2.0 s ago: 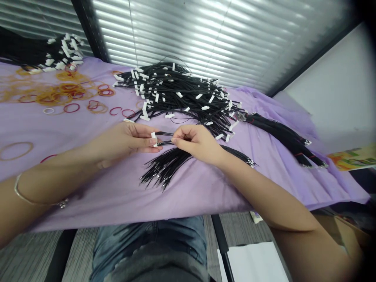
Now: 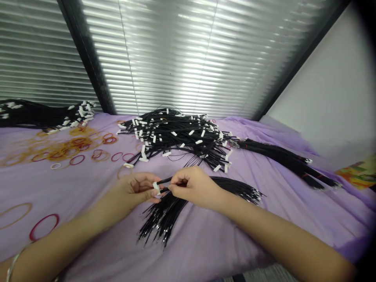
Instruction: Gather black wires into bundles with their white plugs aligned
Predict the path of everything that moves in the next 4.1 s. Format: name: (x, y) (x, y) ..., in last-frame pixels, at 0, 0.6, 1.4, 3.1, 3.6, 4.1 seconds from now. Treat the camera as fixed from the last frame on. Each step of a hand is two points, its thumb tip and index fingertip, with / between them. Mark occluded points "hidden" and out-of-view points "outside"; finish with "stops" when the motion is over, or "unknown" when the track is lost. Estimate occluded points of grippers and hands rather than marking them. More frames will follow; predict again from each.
white plug with black wires: (162, 183) (161, 184) (161, 172) stops
left hand: (165, 197)/(161, 184) (164, 199)/(163, 185) (155, 178)/(154, 169) stops
right hand: (172, 190)/(173, 195) (164, 190)/(164, 197) (173, 200)/(174, 201) (174, 208)/(176, 211) (168, 209)/(166, 210) (165, 198)/(163, 199)

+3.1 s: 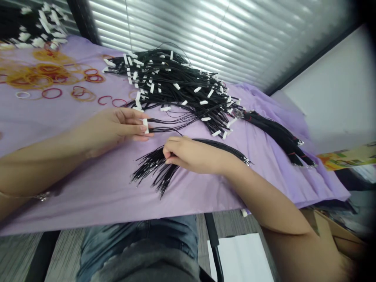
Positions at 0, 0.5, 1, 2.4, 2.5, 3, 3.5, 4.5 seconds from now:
white plug with black wires: (160, 125) (160, 125) (158, 124) (161, 130) (161, 130) (161, 131) stops
single black wire with metal tip: hidden hidden (156, 145) (178, 129) (179, 130) (177, 131) (174, 133) (176, 134)
left hand: (151, 132)/(153, 121) (150, 131)/(152, 120) (151, 130)/(152, 122) (158, 136)/(155, 123) stops
right hand: (168, 160)/(170, 163) (163, 159)/(160, 160) (161, 147)/(158, 148) (185, 131)/(191, 136) (185, 131)/(191, 137) (184, 133)/(191, 139) (181, 137)/(184, 142) (181, 138)/(188, 143)

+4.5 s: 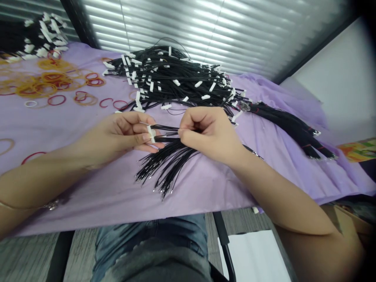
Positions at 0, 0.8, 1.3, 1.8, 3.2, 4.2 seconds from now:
single black wire with metal tip: (175, 132) (176, 132) (174, 133) (171, 138) (169, 136) (168, 136)
left hand: (156, 138)/(156, 126) (156, 138)/(155, 127) (158, 139)/(156, 129) (161, 144)/(158, 136) (160, 144)/(158, 134) (161, 140)/(159, 130)
right hand: (181, 136)/(188, 140) (184, 134)/(191, 138) (181, 137)/(187, 140) (176, 141)/(179, 145) (175, 140)/(180, 145) (172, 140)/(178, 146)

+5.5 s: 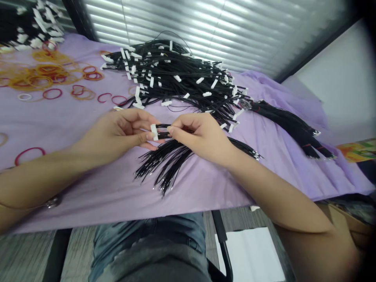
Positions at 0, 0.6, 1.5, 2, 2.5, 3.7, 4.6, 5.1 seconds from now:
left hand: (162, 137)/(160, 128) (161, 139)/(161, 128) (158, 134)/(157, 121) (159, 135)/(157, 122) (159, 136)/(157, 124) (159, 134)/(157, 125) (161, 138)/(159, 126) (161, 139)/(160, 124)
right hand: (166, 132)/(174, 143) (159, 134)/(171, 142) (167, 129)/(170, 134) (171, 126)/(176, 131) (166, 127)/(170, 134) (164, 131)/(167, 135) (162, 134)/(162, 139) (161, 133)/(162, 137)

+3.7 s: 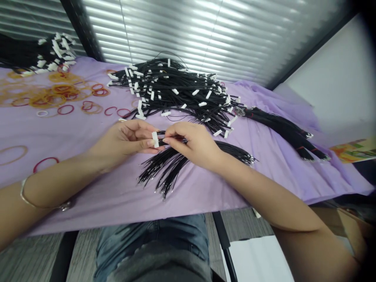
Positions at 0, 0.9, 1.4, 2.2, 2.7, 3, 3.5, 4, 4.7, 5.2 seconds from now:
white plug with black wires: (160, 137) (160, 141) (160, 138) (160, 130) (159, 130) (160, 130) (159, 128) (157, 127) (160, 135) (162, 140)
single black wire with metal tip: hidden hidden hidden hidden hidden hidden (162, 150) (165, 138) (169, 139) (169, 132)
left hand: (159, 143)/(157, 134) (161, 145)/(159, 135) (161, 147)/(160, 134) (155, 131)/(153, 124) (155, 134)/(153, 126) (155, 133)/(153, 126) (154, 134)/(152, 127) (156, 131)/(154, 131) (160, 140)/(162, 139) (164, 144)/(165, 142)
right hand: (164, 139)/(167, 143) (163, 142)/(162, 146) (161, 141)/(162, 144) (167, 158)/(169, 164) (165, 156)/(166, 158) (166, 156)/(165, 158) (166, 150)/(165, 151) (169, 141)/(170, 142) (173, 141)/(176, 145) (170, 136)/(175, 142)

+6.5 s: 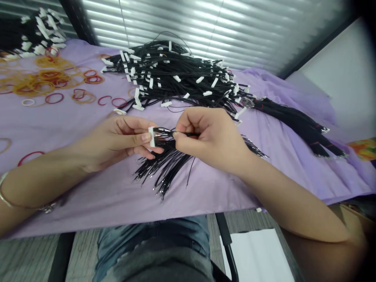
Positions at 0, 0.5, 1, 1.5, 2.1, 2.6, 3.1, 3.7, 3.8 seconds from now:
single black wire with metal tip: (172, 132) (185, 136) (184, 139) (185, 140) (183, 139) (182, 138) stops
right hand: (179, 137)/(184, 141) (178, 140)/(182, 142) (176, 144)/(183, 147) (173, 145)/(183, 149) (172, 144)/(179, 146) (172, 142)/(178, 144) (168, 146)/(175, 149) (165, 141)/(169, 148) (165, 139)/(168, 148)

